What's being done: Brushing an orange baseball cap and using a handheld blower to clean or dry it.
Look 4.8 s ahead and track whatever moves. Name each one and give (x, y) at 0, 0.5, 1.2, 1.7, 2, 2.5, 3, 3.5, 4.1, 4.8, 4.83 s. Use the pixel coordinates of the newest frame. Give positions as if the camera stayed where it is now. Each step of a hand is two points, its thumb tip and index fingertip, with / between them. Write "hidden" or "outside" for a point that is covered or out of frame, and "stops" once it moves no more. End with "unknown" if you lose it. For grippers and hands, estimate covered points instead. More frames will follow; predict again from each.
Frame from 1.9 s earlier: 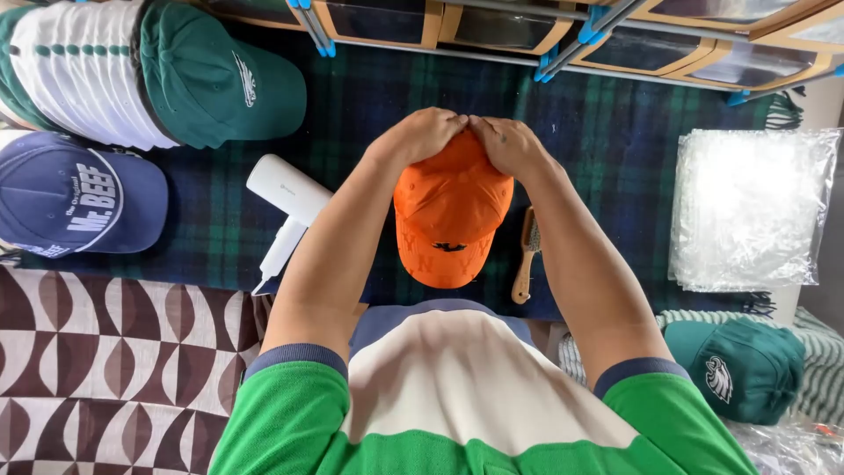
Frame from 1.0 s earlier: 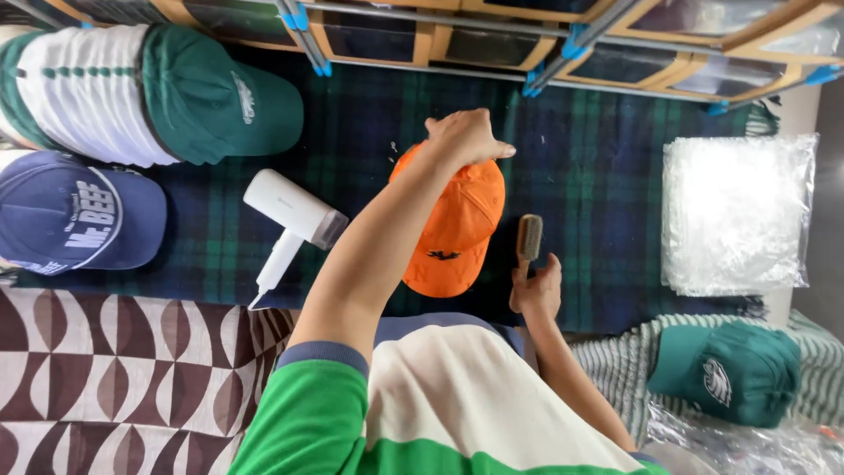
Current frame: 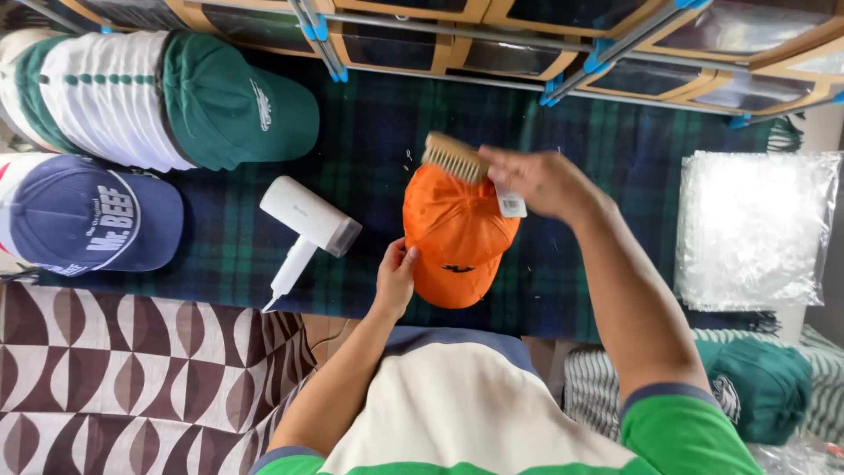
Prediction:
wooden bristle brush: (459, 158) (501, 138) (601, 138) (515, 146) (507, 153) (528, 215) (540, 167) (527, 181) (502, 146) (536, 212) (540, 219)
black and white cap hang tag: (510, 201) (510, 201) (528, 176) (515, 196) (515, 196) (507, 175) (501, 156) (489, 141) (499, 181) (483, 169) (483, 173)
left hand: (414, 247)/(413, 240) (440, 255)/(411, 218) (512, 172)/(533, 130) (433, 188)/(419, 168) (440, 200)/(431, 167) (512, 172)/(495, 162) (488, 149)/(483, 131) (473, 156)/(484, 136) (505, 216)/(502, 197) (462, 166)/(468, 147) (463, 166)/(468, 147)
right hand: (493, 177)/(482, 155) (535, 148)/(519, 132) (601, 178)/(609, 160) (536, 168)/(533, 153) (527, 183)/(522, 164) (540, 249)/(544, 225) (554, 202)/(554, 185) (540, 220)/(544, 199) (523, 167)/(515, 164) (540, 244)/(544, 225) (541, 247)/(547, 228)

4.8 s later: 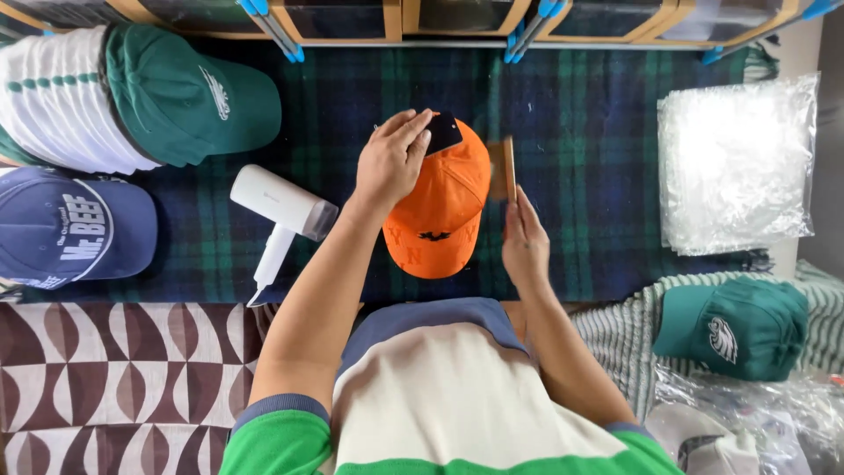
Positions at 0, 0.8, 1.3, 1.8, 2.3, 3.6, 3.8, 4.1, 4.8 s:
wooden bristle brush: (505, 172) (459, 102) (514, 151) (471, 156) (435, 147) (466, 112) (484, 141) (497, 192) (503, 188)
black and white cap hang tag: (442, 132) (424, 135) (435, 126) (432, 126) (437, 115) (433, 127) (432, 126) (435, 117) (442, 113)
left hand: (424, 130)/(427, 109) (403, 140)/(389, 131) (410, 124)/(419, 105) (409, 117)/(407, 113) (417, 81)/(422, 83) (409, 129)/(406, 114) (418, 129)/(408, 113) (426, 120)/(413, 106) (425, 109)/(420, 114)
right hand: (513, 202)/(518, 183) (482, 127)/(476, 130) (526, 181)/(528, 166) (492, 196)/(495, 170) (468, 181)/(462, 153) (494, 140)/(486, 128) (503, 148)/(498, 143) (502, 217)/(499, 205) (509, 213)/(502, 235)

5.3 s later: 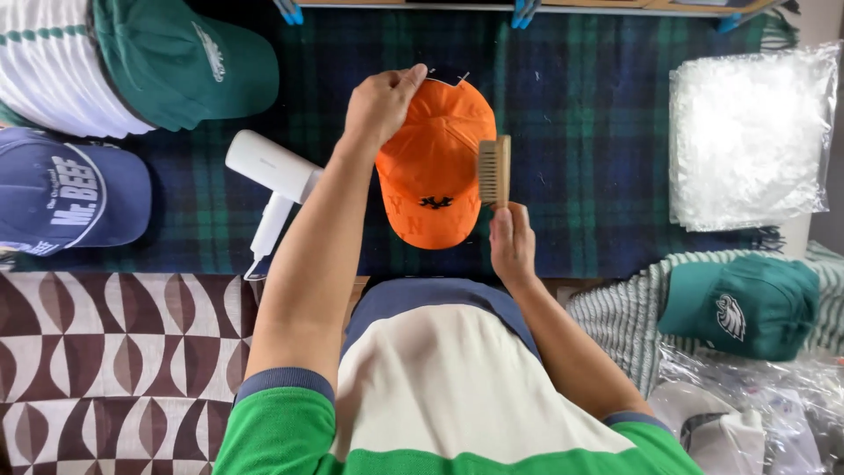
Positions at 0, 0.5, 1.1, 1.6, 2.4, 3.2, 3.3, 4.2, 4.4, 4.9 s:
wooden bristle brush: (497, 174) (437, 136) (440, 103) (440, 55) (364, 121) (380, 67) (437, 91) (385, 86) (357, 122) (361, 172)
black and white cap hang tag: (446, 74) (478, 91) stops
left hand: (422, 66)/(422, 89) (460, 176)/(461, 167) (417, 118)/(391, 135) (426, 58)/(410, 83) (347, 125)/(350, 152) (360, 92)/(349, 106) (410, 110)/(390, 125) (373, 105)/(365, 135) (341, 134)/(344, 164) (349, 182)/(360, 213)
right hand: (503, 211)/(494, 216) (445, 192)/(456, 166) (483, 89)/(470, 79) (487, 91)/(476, 84) (486, 92)/(476, 82) (489, 86)/(476, 77) (487, 92)/(474, 86) (490, 97)/(470, 74) (479, 99)/(475, 90) (473, 82)/(472, 79)

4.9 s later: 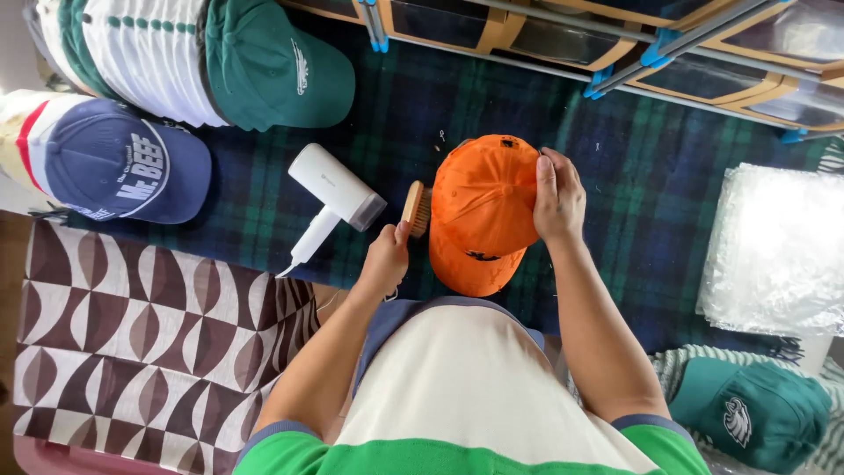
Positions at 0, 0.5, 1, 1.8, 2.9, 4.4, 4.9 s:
wooden bristle brush: (415, 211) (421, 203) (502, 175) (439, 138) (510, 100) (428, 196) (441, 179)
left hand: (403, 219)/(405, 248) (408, 227)/(420, 245) (482, 191)/(454, 201) (418, 144)/(404, 157) (494, 97)/(468, 117) (414, 221)/(428, 244) (425, 205)/(417, 218)
right hand: (547, 159)/(543, 151) (548, 164)/(545, 151) (552, 164)/(545, 149) (567, 162)/(546, 150) stops

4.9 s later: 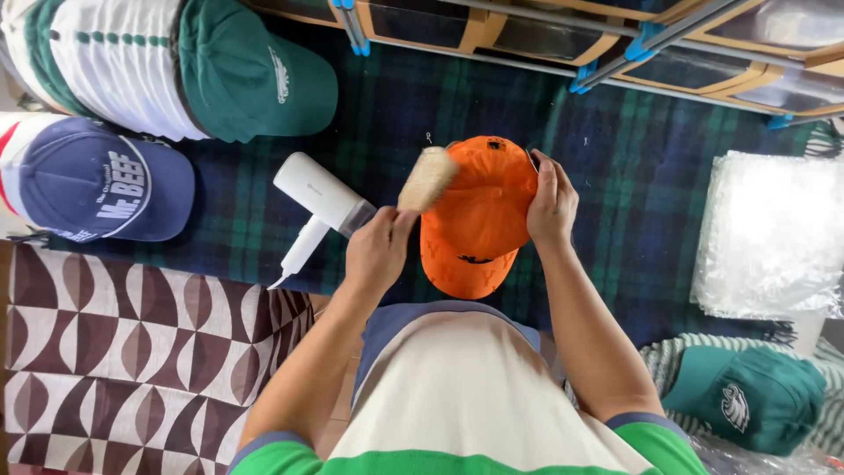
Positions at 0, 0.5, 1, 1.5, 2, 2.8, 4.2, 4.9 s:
wooden bristle brush: (426, 182) (518, 136) (427, 186) (428, 233) (422, 273) (426, 287) (527, 266) (487, 273)
left hand: (410, 210)/(404, 223) (496, 140)/(473, 155) (417, 221)/(412, 230) (433, 265)/(435, 274) (433, 254)/(430, 240) (376, 247)/(416, 243) (418, 252)/(423, 253) (419, 250)/(424, 254)
right hand: (551, 162)/(532, 153) (549, 164)/(529, 157) (550, 163)/(532, 154) (433, 299)/(442, 259) (455, 299)/(462, 277) (454, 299)/(458, 302) (544, 288)/(553, 283) (510, 286)/(519, 285)

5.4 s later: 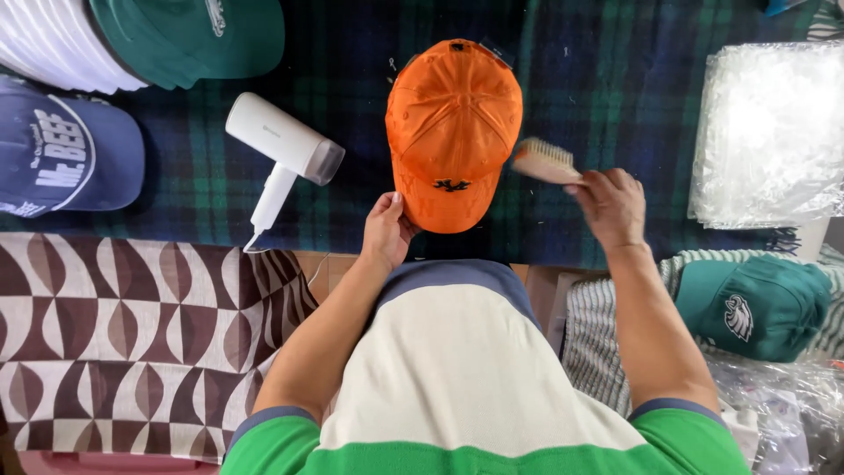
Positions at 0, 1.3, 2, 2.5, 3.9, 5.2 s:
wooden bristle brush: (550, 164) (502, 179) (608, 140) (454, 159) (413, 168) (396, 89)
left hand: (395, 196)/(403, 199) (399, 193)/(406, 200) (397, 193)/(404, 200) (457, 194)/(455, 202) (379, 173)/(379, 167) (384, 117)/(386, 137)
right hand: (570, 186)/(578, 183) (518, 203)/(532, 201) (603, 179)/(609, 190) (465, 226)/(475, 228) (492, 86)/(482, 67) (506, 87)/(497, 72)

